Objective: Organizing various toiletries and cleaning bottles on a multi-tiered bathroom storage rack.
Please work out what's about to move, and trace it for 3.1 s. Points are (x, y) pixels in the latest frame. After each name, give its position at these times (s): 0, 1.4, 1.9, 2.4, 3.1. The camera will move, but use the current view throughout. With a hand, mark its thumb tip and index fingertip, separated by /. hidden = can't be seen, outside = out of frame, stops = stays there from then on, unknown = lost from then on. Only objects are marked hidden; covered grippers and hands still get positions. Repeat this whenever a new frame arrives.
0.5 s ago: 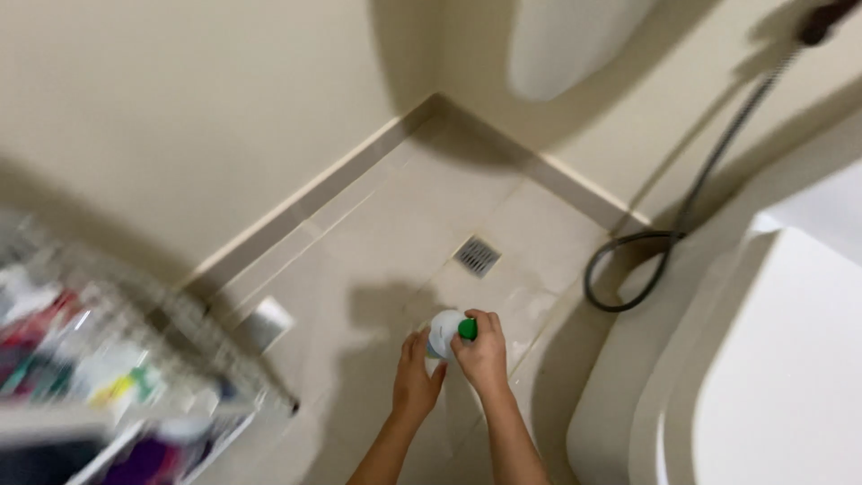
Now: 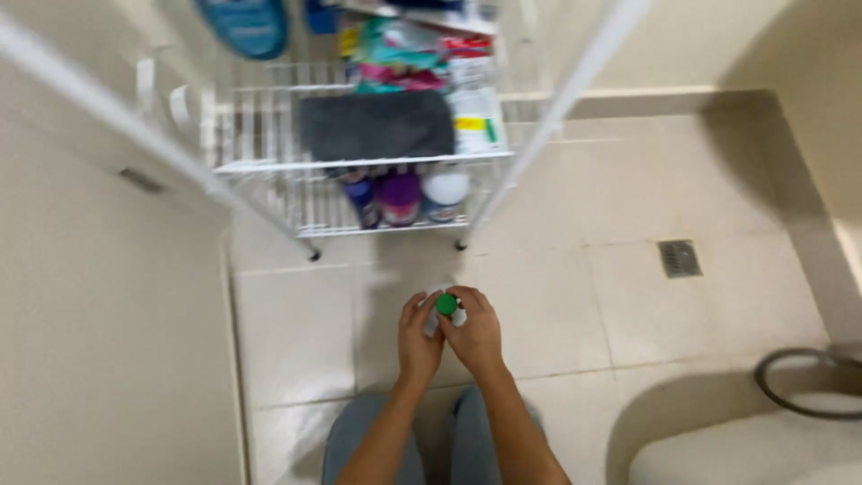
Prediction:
white bottle with green cap: (443, 309) (290, 201) (294, 208) stops
left hand: (445, 325)/(438, 294) (340, 241)/(306, 209) (338, 246)/(312, 222) (390, 347)/(389, 338) (424, 455)/(429, 461)
right hand: (440, 315)/(450, 290) (302, 201)/(312, 185) (322, 231)/(332, 210) (408, 330)/(410, 331) outside/(485, 478)

